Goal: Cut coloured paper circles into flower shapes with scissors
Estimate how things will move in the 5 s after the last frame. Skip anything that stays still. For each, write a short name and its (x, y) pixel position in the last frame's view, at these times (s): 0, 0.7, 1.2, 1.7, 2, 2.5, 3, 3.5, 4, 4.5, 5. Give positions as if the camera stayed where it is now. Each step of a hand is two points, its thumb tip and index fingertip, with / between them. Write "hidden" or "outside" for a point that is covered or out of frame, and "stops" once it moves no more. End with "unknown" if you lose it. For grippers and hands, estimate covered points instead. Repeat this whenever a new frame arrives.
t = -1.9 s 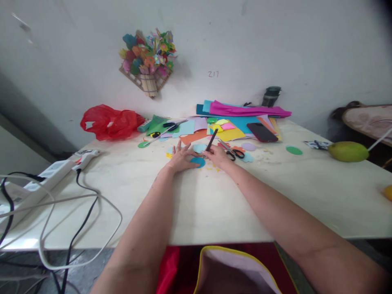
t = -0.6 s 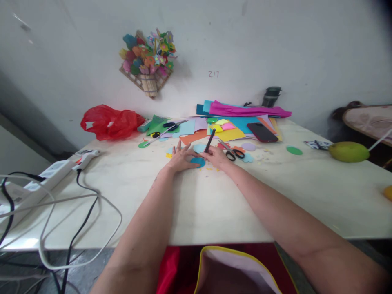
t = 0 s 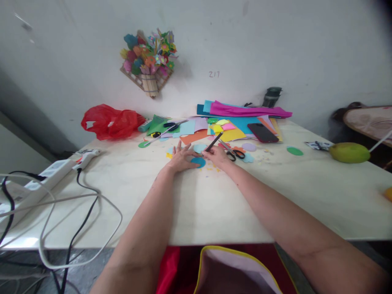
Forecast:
black pen: (213, 143) (212, 144) (211, 144) (211, 143) (212, 142) (210, 144) (207, 145) (207, 146) (208, 144) (208, 142) (206, 147)
left hand: (199, 167)/(198, 157) (198, 167)/(197, 156) (198, 167)/(196, 157) (198, 167)/(196, 157) (195, 159)/(195, 155) (194, 164)/(191, 155) stops
right hand: (202, 153)/(202, 153) (200, 153)/(201, 153) (200, 153)/(200, 153) (200, 154)/(200, 154) (200, 152)/(201, 153) (197, 152)/(198, 152) (196, 153)/(197, 153) (196, 154)/(196, 153) (196, 154)/(197, 154) (197, 153)/(198, 155) (194, 155)/(194, 154)

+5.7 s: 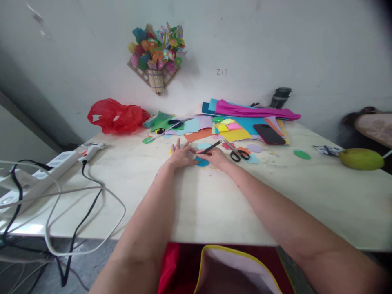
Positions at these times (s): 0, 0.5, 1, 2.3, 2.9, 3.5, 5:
black pen: (209, 148) (209, 148) (210, 147) (216, 145) (221, 141) (220, 142) (212, 146)
right hand: (198, 156)/(196, 154) (198, 156)/(196, 155) (198, 155)/(197, 154) (204, 157)/(204, 156) (209, 154)/(209, 155) (209, 153)/(209, 154) (199, 155)/(199, 154)

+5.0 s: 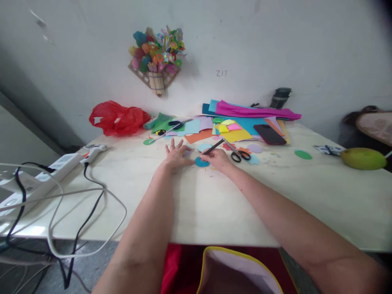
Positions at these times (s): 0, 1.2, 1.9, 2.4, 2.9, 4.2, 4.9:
blue paper circle: (202, 163) (202, 163) (201, 163) (202, 163) (203, 163) (203, 153) (202, 152)
black pen: (213, 147) (211, 149) (211, 149) (212, 148) (213, 146) (220, 152) (221, 151)
left hand: (194, 163)/(191, 152) (195, 165)/(192, 153) (195, 165)/(192, 153) (194, 165)/(192, 153) (195, 165)/(193, 154) (195, 140)/(197, 148) (202, 151)/(199, 152)
right hand: (199, 156)/(200, 155) (198, 158)/(197, 157) (198, 158)/(197, 157) (199, 156)/(199, 156) (202, 156)/(201, 156) (207, 151)/(207, 153) (207, 151)/(207, 153)

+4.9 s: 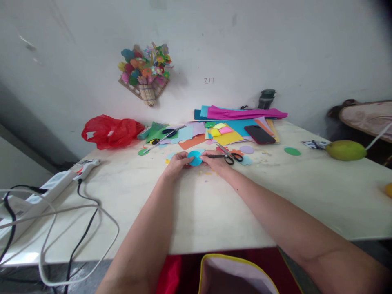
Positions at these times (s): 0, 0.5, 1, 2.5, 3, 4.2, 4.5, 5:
blue paper circle: (195, 158) (195, 156) (195, 156) (186, 152) (185, 152) (189, 154) stops
black pen: (213, 156) (214, 155) (214, 155) hidden (212, 140) (212, 148) stops
scissors with black and orange handles: (229, 154) (229, 154) (229, 154) (229, 154) hidden (227, 154) (227, 150) (221, 145)
left hand: (195, 158)/(192, 159) (195, 166)/(197, 156) (194, 166)/(196, 157) (188, 153)/(186, 153) (186, 150)/(184, 152) (191, 153)/(188, 155) stops

